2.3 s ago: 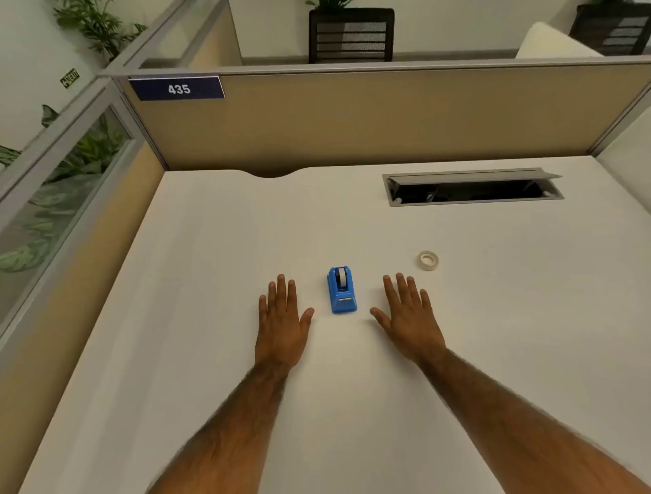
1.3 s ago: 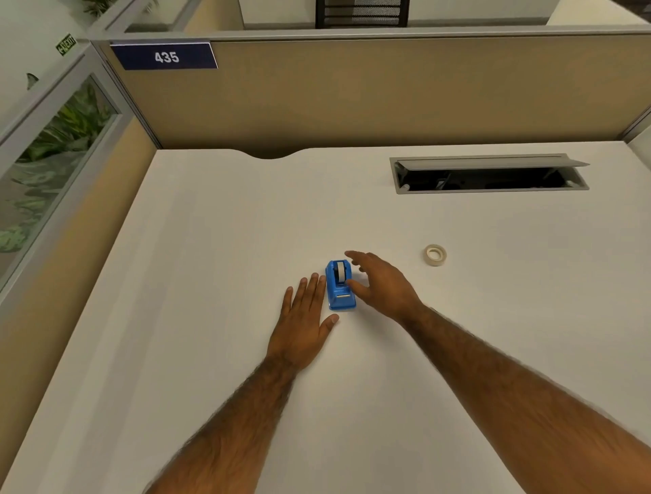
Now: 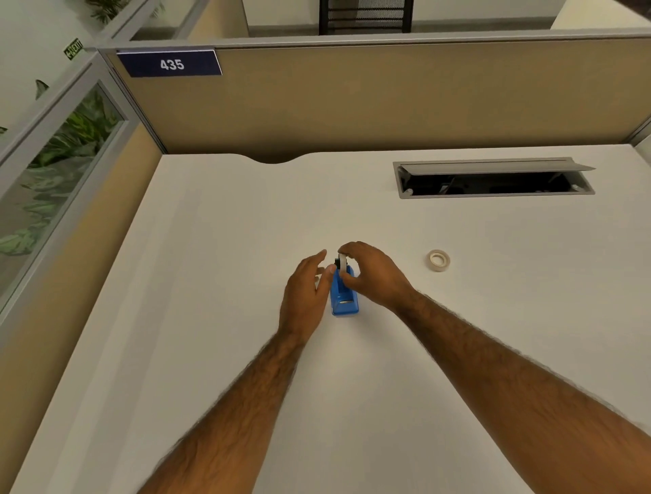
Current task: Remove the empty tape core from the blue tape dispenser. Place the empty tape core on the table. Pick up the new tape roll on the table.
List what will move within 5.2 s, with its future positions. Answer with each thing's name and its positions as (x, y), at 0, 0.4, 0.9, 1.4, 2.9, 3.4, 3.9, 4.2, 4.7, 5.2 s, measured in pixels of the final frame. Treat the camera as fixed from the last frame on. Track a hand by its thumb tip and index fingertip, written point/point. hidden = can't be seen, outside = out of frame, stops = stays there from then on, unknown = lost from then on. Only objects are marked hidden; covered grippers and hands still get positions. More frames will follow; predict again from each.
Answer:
empty white tape core: (343, 262) (335, 248) (330, 241) hidden (336, 227) stops
black dispenser spindle: (338, 264) (337, 261) (336, 256) (336, 252) (360, 246) (345, 243) (346, 251) (344, 256) (339, 252) (341, 250)
new tape roll: (438, 260) (438, 260) (438, 260) (438, 260) (438, 260) (438, 260) (438, 260) (438, 260) (412, 253) (385, 246)
left hand: (332, 267)/(326, 252) (334, 251)/(342, 249) (329, 239)/(345, 242) (327, 246)/(340, 245) (331, 219)/(326, 224) (340, 226)/(347, 242) (343, 244)/(343, 248) (341, 254)/(341, 254) (335, 252)/(335, 250) (337, 248)/(337, 246)
right hand: (340, 274)/(340, 252) (341, 257)/(335, 241) (341, 250)/(330, 241) (337, 252)/(333, 251) (359, 250)/(361, 246) (345, 247)/(347, 242) (344, 254)/(341, 246) (368, 247)/(368, 240) (427, 266)/(431, 254) (375, 252)/(381, 236)

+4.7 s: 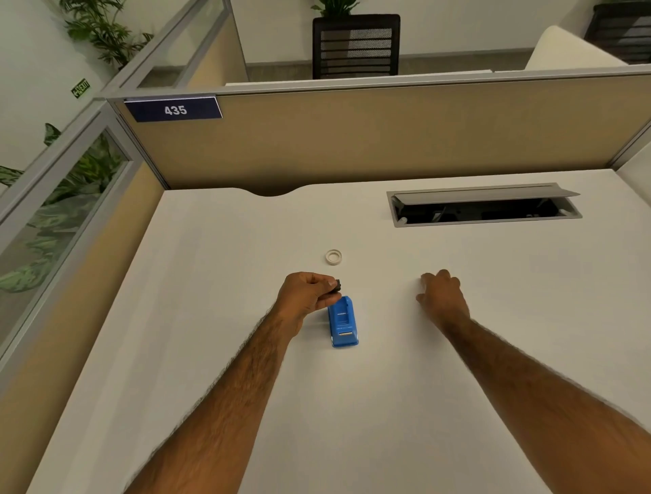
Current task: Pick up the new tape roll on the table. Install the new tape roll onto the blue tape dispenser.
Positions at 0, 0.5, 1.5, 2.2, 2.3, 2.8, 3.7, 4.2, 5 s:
black dispenser spindle: (337, 285) (338, 283) (343, 278) (341, 285) (341, 285) (339, 299) (339, 305) (339, 307) hidden
new tape roll: (409, 282) (382, 276) (348, 281) (346, 286) (345, 286) (344, 299) (343, 305) stops
left hand: (333, 285)/(333, 283) (335, 281)/(335, 279) (342, 281)/(340, 273) (342, 288)/(338, 279) (342, 291)/(338, 281) (333, 300)/(333, 290) (330, 312)/(327, 301) (330, 313)/(326, 301) (344, 312)/(335, 292)
right hand: (424, 294)/(427, 282) (372, 283)/(378, 267) (346, 287)/(344, 264) (343, 297)/(341, 270) (345, 300)/(341, 272) (345, 313)/(339, 288) (342, 316)/(338, 292) (341, 319)/(339, 296) (348, 308)/(350, 289)

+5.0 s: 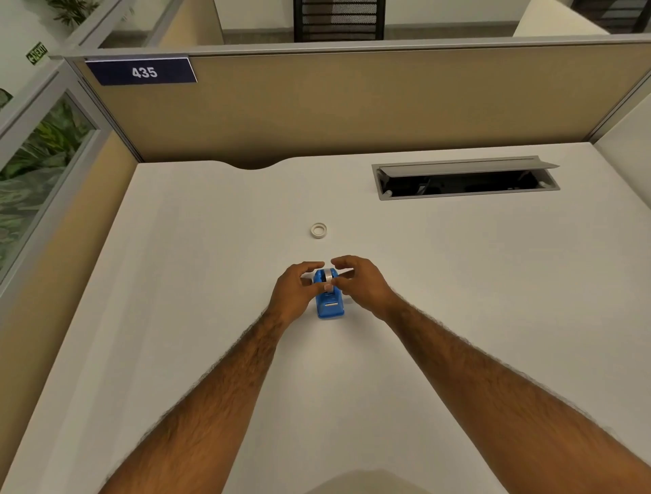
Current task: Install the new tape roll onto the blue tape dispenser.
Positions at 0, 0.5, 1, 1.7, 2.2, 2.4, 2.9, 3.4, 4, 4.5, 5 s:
right hand: (333, 279)/(335, 261) (330, 268)/(332, 270) (331, 270)/(334, 270) (335, 272)/(336, 273) (330, 269)/(336, 271) (330, 271)/(336, 273) (330, 281)/(335, 283) (329, 266)/(340, 275) (333, 283)/(337, 282) (329, 266)/(339, 276) (331, 273)/(339, 277)

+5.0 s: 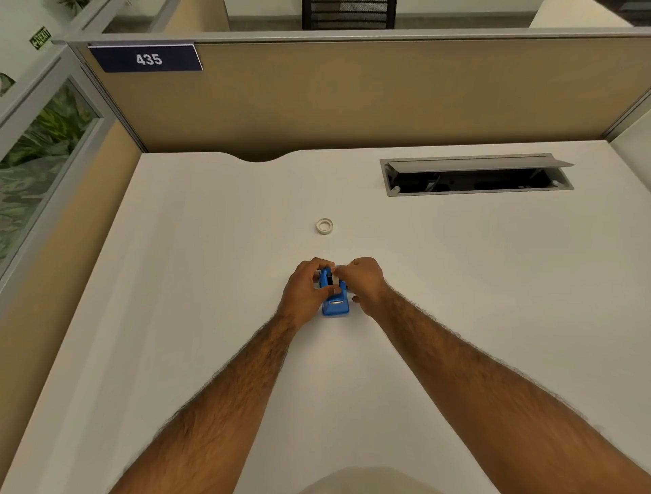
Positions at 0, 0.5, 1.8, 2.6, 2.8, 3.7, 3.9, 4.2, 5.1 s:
left hand: (339, 288)/(331, 269) (339, 286)/(329, 267) (339, 290)/(328, 266) (338, 290)/(329, 268) (338, 292)/(330, 269) (325, 270)/(332, 266) (330, 269)/(332, 266) (331, 270)/(333, 266) (339, 317)/(326, 263)
right hand: (336, 271)/(345, 275) (335, 268)/(347, 276) (339, 266)/(336, 268) (339, 263)/(336, 266) (346, 265)/(342, 268) (337, 279)/(337, 279) (352, 275)/(350, 280) (335, 275)/(335, 290) (340, 287)/(333, 288)

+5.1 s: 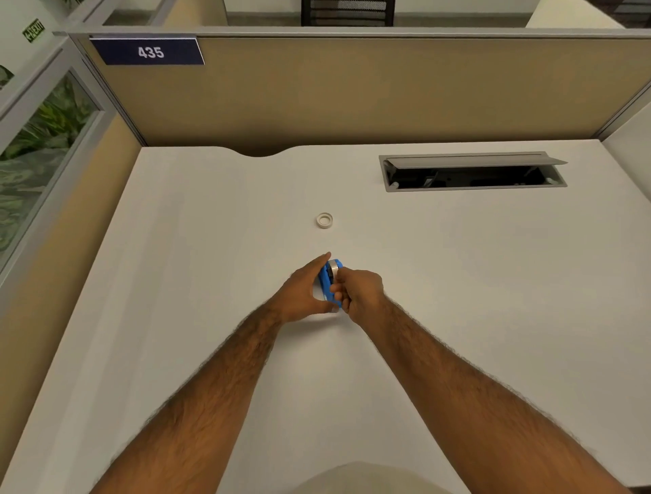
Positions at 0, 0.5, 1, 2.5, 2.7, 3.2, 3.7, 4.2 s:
left hand: (340, 308)/(327, 256) (337, 307)/(326, 257) (338, 306)/(326, 256) (336, 308)/(325, 254) (336, 308)/(325, 254) (337, 306)/(325, 254) (338, 306)/(325, 256) (311, 295)/(307, 252)
right hand: (340, 278)/(334, 280) (343, 287)/(337, 287) (343, 304)/(338, 302) (348, 301)/(344, 308) (349, 309)/(344, 308) (340, 288)/(339, 306) (338, 293)/(346, 305) (351, 298)/(363, 304)

